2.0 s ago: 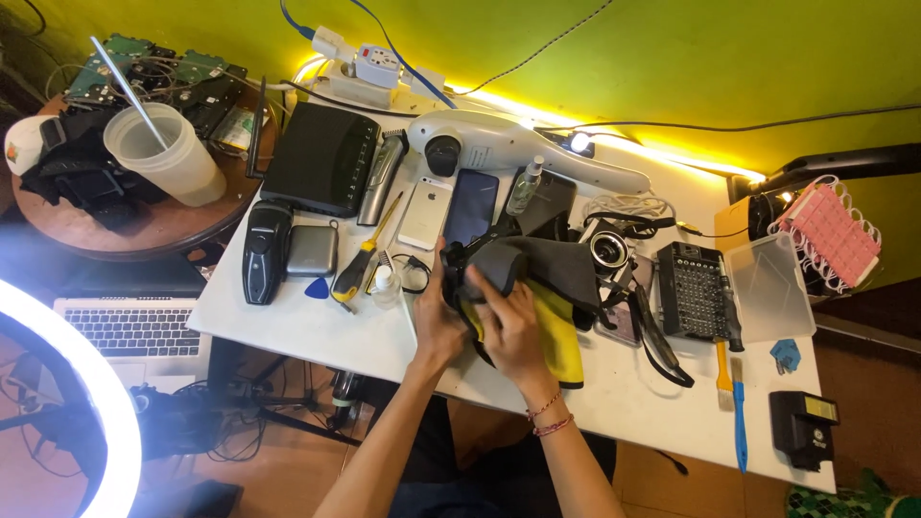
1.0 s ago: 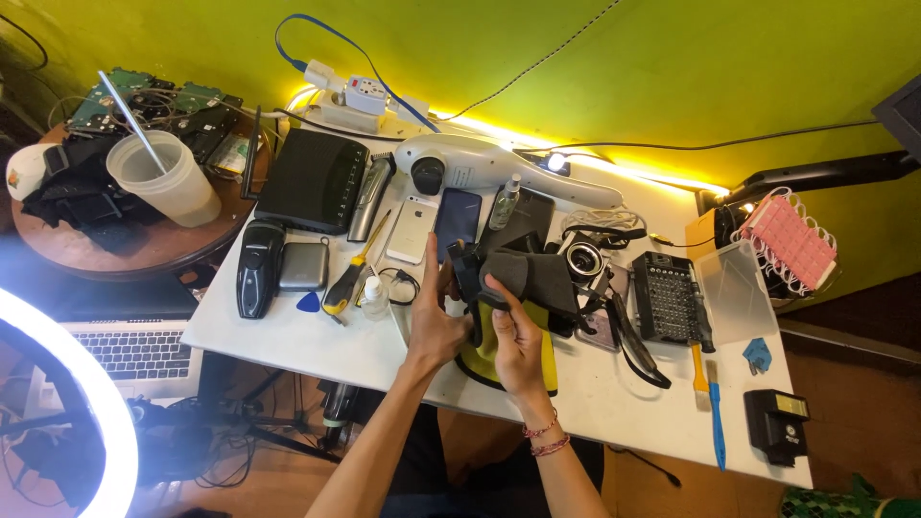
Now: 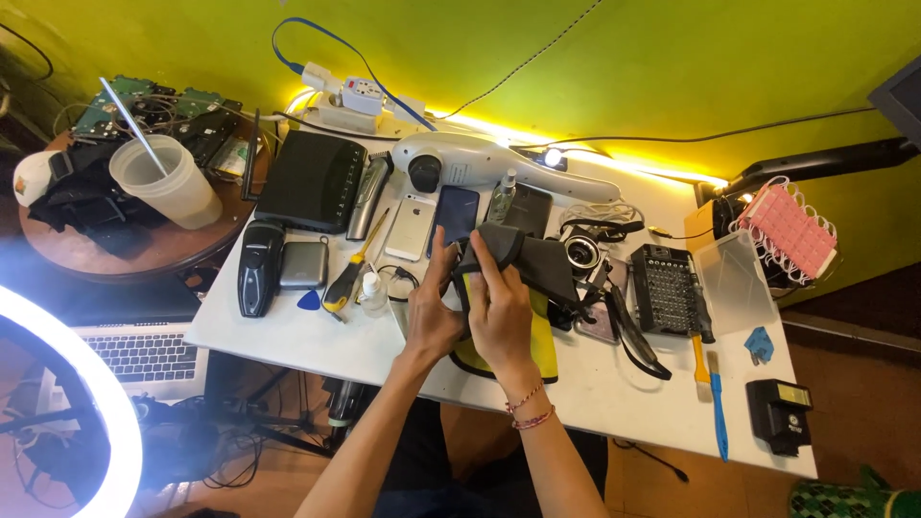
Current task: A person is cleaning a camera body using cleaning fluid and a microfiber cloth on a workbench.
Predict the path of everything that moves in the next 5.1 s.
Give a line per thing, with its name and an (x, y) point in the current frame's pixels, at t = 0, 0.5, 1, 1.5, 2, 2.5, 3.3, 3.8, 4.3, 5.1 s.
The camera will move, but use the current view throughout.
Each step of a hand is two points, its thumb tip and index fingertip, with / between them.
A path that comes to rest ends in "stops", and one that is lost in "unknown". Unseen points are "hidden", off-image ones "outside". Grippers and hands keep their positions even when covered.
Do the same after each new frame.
black film camera body: (466, 270) (456, 274) (457, 264) (453, 253) (462, 256) (447, 259) (474, 261) (509, 278) (511, 275) (516, 281)
yellow and grey microfiber cloth: (524, 295) (518, 298) (512, 302) (506, 295) (505, 307) (505, 318) (547, 321) (656, 391) (573, 335) (579, 339)
left hand: (475, 299)/(437, 231) (472, 292)/(427, 228) (468, 288)/(412, 215) (461, 260)/(426, 220) (465, 287)/(427, 217) (470, 274)/(391, 221) (461, 263)/(419, 224) (465, 265)/(453, 253) (497, 265)/(474, 246) (502, 275)/(483, 251)
right hand: (477, 273)/(474, 234) (465, 314)/(459, 282) (460, 338)/(453, 309) (467, 278)/(456, 241) (472, 296)/(478, 261) (514, 310)/(520, 280) (574, 320)/(585, 292) (692, 436)/(737, 391) (519, 327)/(512, 288) (517, 331)/(512, 288)

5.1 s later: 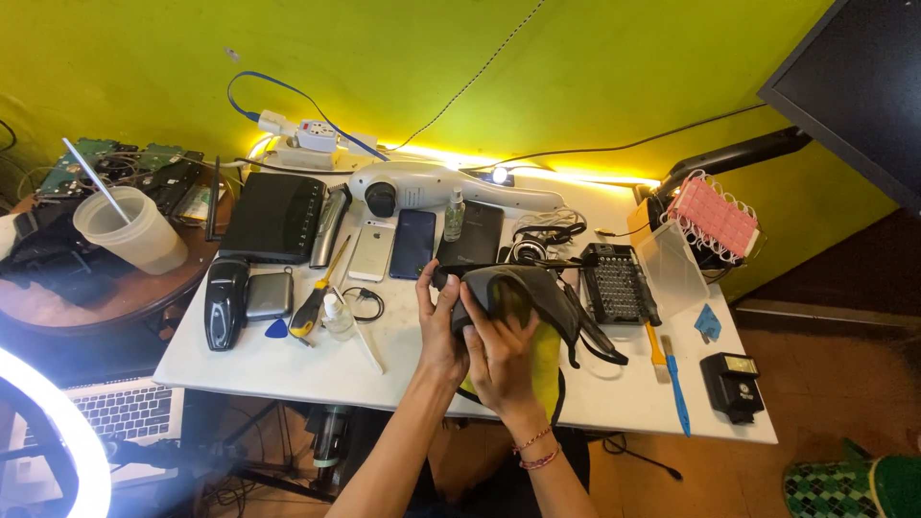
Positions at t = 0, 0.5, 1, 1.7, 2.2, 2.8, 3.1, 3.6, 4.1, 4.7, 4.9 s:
yellow and grey microfiber cloth: (524, 325) (518, 345) (509, 353) (532, 357) (496, 349) (495, 344) (496, 344) (493, 346) (491, 346) (490, 352) (514, 338)
left hand: (454, 279)/(438, 261) (442, 287)/(430, 260) (460, 310)/(452, 283) (452, 314)/(437, 293) (445, 314)/(436, 287) (445, 295)/(426, 291) (447, 304)/(429, 289) (447, 312)/(434, 290) (449, 314)/(437, 294) (455, 306)/(439, 281) (451, 300)/(440, 280)
right hand: (468, 325)/(459, 286) (542, 324)/(545, 287) (554, 311)/(558, 281) (561, 339)/(553, 304) (465, 319)/(451, 291) (471, 298)/(448, 281) (465, 291)/(451, 288) (466, 286)/(455, 287) (459, 284)/(455, 287) (509, 281)/(494, 287) (562, 299)/(538, 295)

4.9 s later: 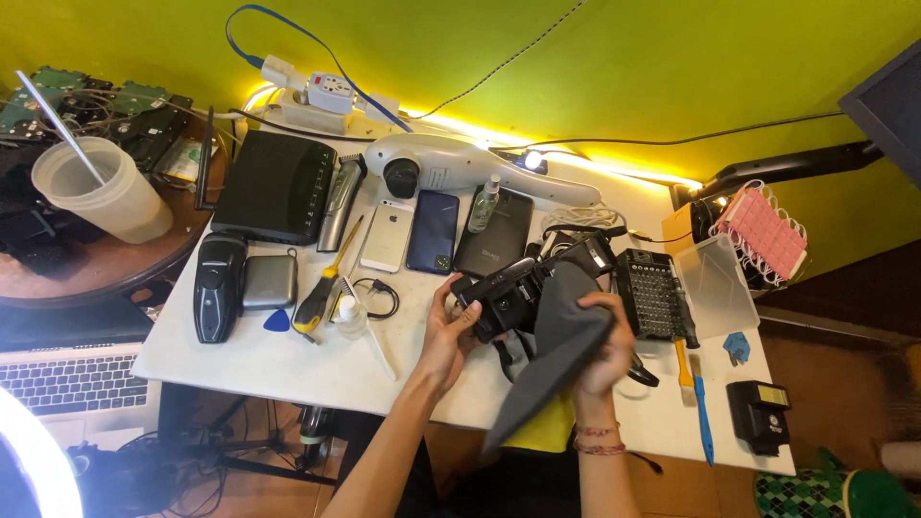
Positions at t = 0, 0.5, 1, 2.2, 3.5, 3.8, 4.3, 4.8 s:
black film camera body: (501, 298) (498, 297) (495, 295) (494, 288) (491, 293) (491, 291) (489, 291) (483, 288)
yellow and grey microfiber cloth: (551, 357) (545, 357) (520, 372) (518, 369) (532, 368) (527, 369) stops
right hand: (612, 321)/(581, 310) (566, 293)/(582, 273) (520, 302)/(529, 292) (502, 298)/(495, 284) (520, 290)/(498, 280) (521, 295)/(495, 279) (504, 303)/(485, 268) (489, 301)/(487, 271)

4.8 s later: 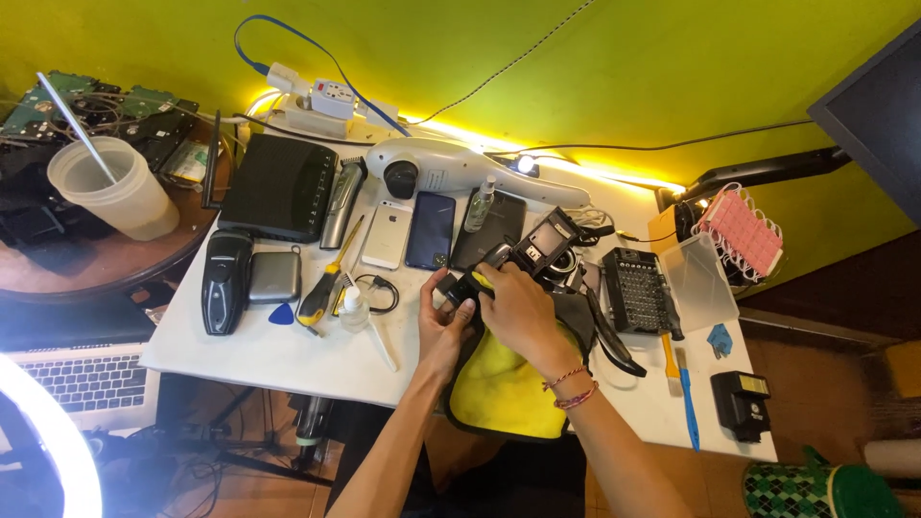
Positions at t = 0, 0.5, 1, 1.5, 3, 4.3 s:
left hand: (471, 301)/(444, 270) (463, 303)/(435, 275) (464, 301)/(434, 273) (469, 300)/(438, 268) (443, 292)/(438, 263) (456, 292)/(442, 267)
right hand: (483, 296)/(480, 268) (468, 293)/(472, 271) (500, 292)/(477, 263) (492, 298)/(478, 263) (525, 323)/(519, 290) (477, 317)/(469, 290)

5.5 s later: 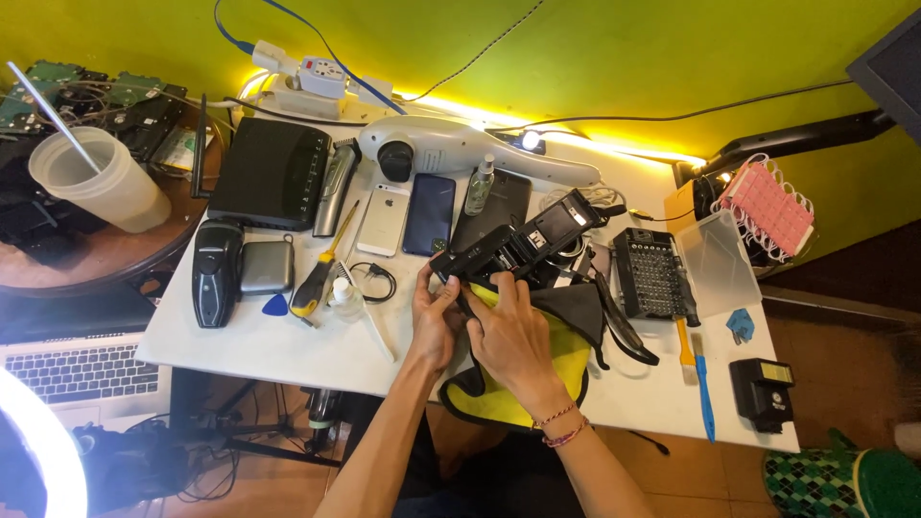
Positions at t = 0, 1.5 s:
right hand: (475, 321)/(471, 302) (507, 302)/(489, 277)

